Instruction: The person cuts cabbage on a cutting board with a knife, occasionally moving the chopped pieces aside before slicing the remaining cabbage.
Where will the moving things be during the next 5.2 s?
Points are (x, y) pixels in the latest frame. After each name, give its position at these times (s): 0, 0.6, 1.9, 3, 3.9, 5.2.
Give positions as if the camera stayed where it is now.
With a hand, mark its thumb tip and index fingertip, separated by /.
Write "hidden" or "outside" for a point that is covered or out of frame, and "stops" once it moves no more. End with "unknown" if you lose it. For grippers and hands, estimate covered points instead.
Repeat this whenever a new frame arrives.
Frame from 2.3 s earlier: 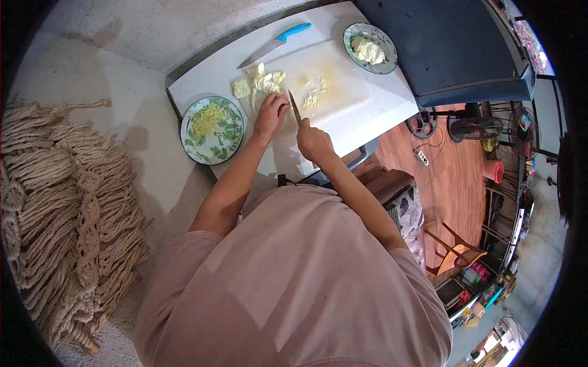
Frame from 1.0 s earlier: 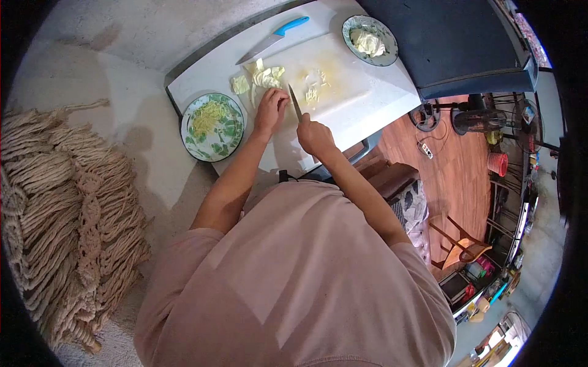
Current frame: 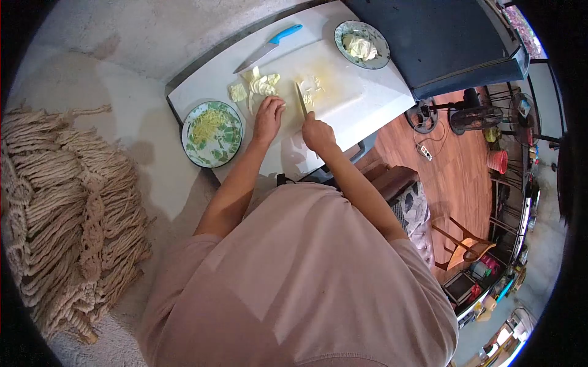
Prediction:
knife with pale orange handle: (304, 108) (293, 118) (293, 114) (300, 105) (293, 116) (299, 116)
right hand: (305, 123)/(312, 122) (296, 134)/(303, 133) (297, 128)/(304, 126) (304, 122)/(309, 118) (296, 128)/(304, 127) (300, 128)/(308, 126)

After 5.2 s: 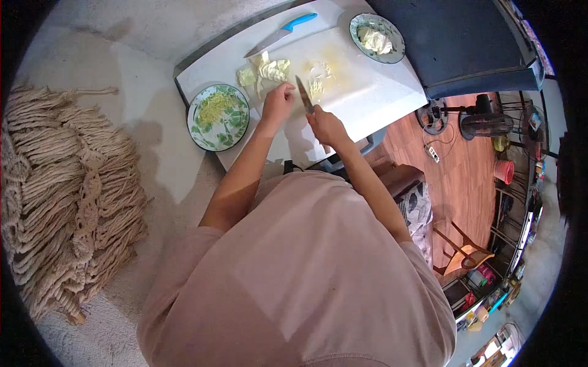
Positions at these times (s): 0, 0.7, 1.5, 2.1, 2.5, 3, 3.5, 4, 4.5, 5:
knife with pale orange handle: (308, 105) (313, 112) (310, 122) (311, 123) (309, 122) (315, 104) (306, 108) stops
right hand: (309, 116)/(316, 115) (313, 124)/(321, 124) (312, 141)/(318, 138) (314, 134)/(318, 138) (312, 137)/(317, 136) (318, 122)/(323, 120) (307, 124)/(314, 124) stops

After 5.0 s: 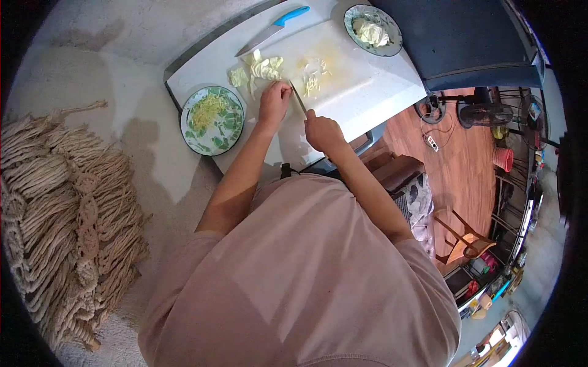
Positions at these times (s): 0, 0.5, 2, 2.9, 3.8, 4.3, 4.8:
knife with pale orange handle: (302, 106) (305, 96) (299, 93) (336, 79) (371, 60) (355, 61) (359, 49)
left hand: (289, 91)/(288, 91) (289, 90)/(287, 89) (287, 91)/(287, 90) (285, 102)/(289, 94) (316, 86)/(307, 75) (322, 70)/(318, 68) (332, 74)/(322, 66)
right hand: (308, 123)/(314, 121) (308, 111)/(315, 111) (310, 107)/(314, 104) (350, 88)/(349, 83) (378, 77)/(376, 62) (370, 80)/(365, 68) (373, 70)/(368, 55)

